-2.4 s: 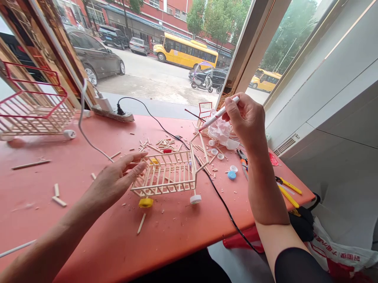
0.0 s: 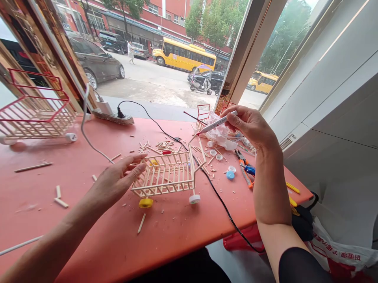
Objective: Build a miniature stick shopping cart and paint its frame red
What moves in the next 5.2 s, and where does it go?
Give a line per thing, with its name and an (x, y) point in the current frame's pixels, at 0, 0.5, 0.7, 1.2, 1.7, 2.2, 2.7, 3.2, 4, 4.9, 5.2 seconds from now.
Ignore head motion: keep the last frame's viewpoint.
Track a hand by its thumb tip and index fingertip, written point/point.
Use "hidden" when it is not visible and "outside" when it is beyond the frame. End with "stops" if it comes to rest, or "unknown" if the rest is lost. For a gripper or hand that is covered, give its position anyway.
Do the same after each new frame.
white paint brush pen with red tip: (216, 123) (221, 132) (218, 124) (224, 136) (219, 125) (220, 140) (222, 136) (222, 148) (231, 149) (225, 142) (216, 130)
right hand: (223, 115)/(222, 118) (229, 122)/(227, 128) (225, 116)/(227, 123) (231, 124)/(232, 133) (229, 116)/(228, 121) (229, 137)/(227, 138) (230, 136)/(225, 140) (231, 147)/(227, 149) (240, 144)/(235, 143) (225, 136)/(229, 139) (216, 126)/(220, 128)

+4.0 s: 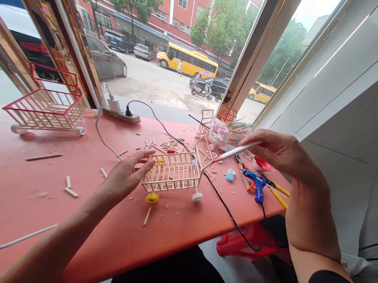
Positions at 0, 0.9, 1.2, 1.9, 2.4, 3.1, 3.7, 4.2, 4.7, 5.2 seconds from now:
white paint brush pen with red tip: (236, 151) (233, 144) (224, 133) (226, 133) (212, 124) (206, 129) (208, 129) (208, 128) (206, 131) (229, 128)
right hand: (245, 147)/(240, 146) (234, 139)/(236, 142) (224, 130)/(227, 132) (231, 128)/(230, 132) (218, 120)/(213, 124) (206, 132)/(203, 138) (207, 133)/(205, 139) (211, 129)/(209, 136) (207, 134)/(203, 139) (234, 122)/(230, 127)

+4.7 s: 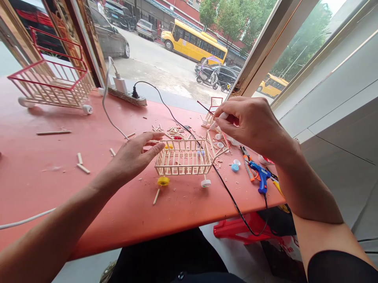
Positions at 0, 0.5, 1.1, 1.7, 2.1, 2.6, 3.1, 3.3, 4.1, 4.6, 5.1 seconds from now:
white paint brush pen with red tip: (221, 118) (248, 115) (260, 160) (238, 171) (247, 167) (240, 177) (218, 168) (221, 159) (208, 135) (203, 138) (209, 122)
miniature stick shopping cart with yellow and pale bottle-cap wheels: (183, 157) (183, 157) (183, 157) (183, 157) (183, 157) (186, 156) (185, 156) (186, 155) (194, 154) (191, 156) (190, 154)
left hand: (167, 142)/(165, 136) (166, 141)/(164, 136) (168, 143)/(165, 138) (169, 145)/(166, 138) (170, 145)/(166, 139) (171, 142)/(166, 136) (172, 144)/(169, 140) (172, 146)/(171, 142) (188, 170)/(183, 165) (186, 170)/(180, 170) (172, 144)/(167, 152)
right hand: (222, 120)/(217, 125) (255, 108)/(249, 114) (277, 164)/(268, 160) (244, 179)/(243, 172) (253, 175)/(249, 168) (256, 175)/(240, 179) (233, 163)/(218, 171) (233, 155)/(219, 162) (221, 123)/(219, 140) (219, 129)/(211, 142) (223, 124)/(217, 124)

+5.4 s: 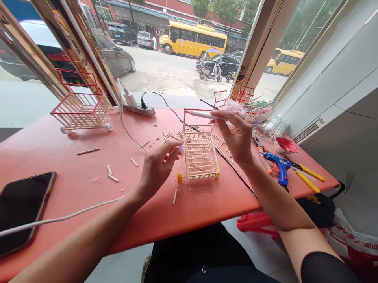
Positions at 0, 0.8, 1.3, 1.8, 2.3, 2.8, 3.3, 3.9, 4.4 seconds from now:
white paint brush pen with red tip: (203, 115) (201, 120) (201, 118) (199, 122) (201, 115) (201, 116) (203, 118) (202, 123) (202, 124)
left hand: (178, 149)/(183, 147) (180, 155)/(190, 155) stops
right hand: (216, 118)/(209, 114) (212, 120)/(207, 118) (214, 121)/(208, 119) (212, 123)/(204, 122) (213, 119)/(205, 116) (214, 120)/(206, 116) (214, 122)/(208, 117) (212, 124)/(206, 120) (211, 125)/(205, 122)

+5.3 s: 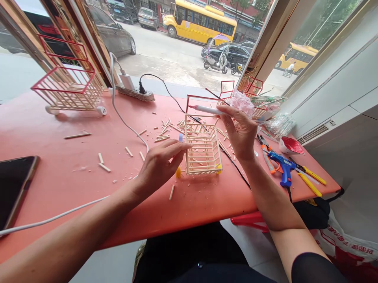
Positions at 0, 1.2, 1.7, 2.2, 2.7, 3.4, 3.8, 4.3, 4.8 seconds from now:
white paint brush pen with red tip: (210, 110) (243, 110) (241, 113) (260, 109) (316, 145) (304, 149) (311, 152) (292, 129) (243, 107)
right hand: (222, 113)/(214, 106) (254, 106)/(249, 108) (250, 106)/(245, 115) (271, 106)/(266, 110) (317, 144)/(314, 144) (308, 149)/(306, 148) (316, 151)/(315, 153) (304, 124)/(299, 130) (253, 100)/(249, 105)

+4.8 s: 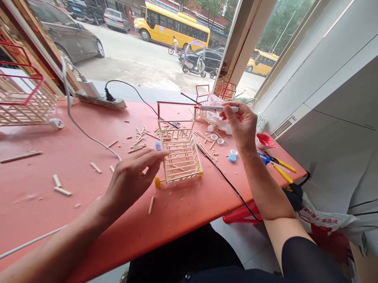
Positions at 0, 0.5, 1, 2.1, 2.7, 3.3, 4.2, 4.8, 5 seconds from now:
white paint brush pen with red tip: (216, 108) (215, 111) (214, 116) (212, 114) (210, 115) (211, 108) (214, 106) (215, 117) (215, 113)
right hand: (223, 102)/(221, 107) (222, 105)/(220, 109) (220, 110)/(219, 114) (216, 109)/(215, 112) (213, 111)/(211, 114) (216, 106)/(213, 108) (220, 103)/(217, 104) (220, 112)/(218, 113) (222, 111)/(219, 110)

